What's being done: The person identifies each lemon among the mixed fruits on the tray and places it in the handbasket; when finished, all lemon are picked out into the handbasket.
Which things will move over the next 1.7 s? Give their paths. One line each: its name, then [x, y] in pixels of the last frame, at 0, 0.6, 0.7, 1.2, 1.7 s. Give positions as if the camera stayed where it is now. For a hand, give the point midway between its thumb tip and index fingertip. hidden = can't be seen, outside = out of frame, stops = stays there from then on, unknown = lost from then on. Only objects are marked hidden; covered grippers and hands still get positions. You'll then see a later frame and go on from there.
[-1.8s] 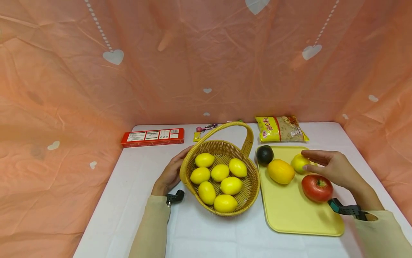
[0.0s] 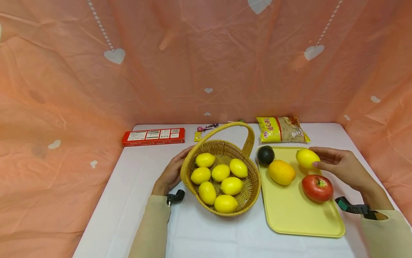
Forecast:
yellow lemon: [308, 159] [265, 179] [258, 183] [240, 197] [239, 198]
right hand: [309, 158] [267, 175] [259, 180] [236, 195] [238, 190]

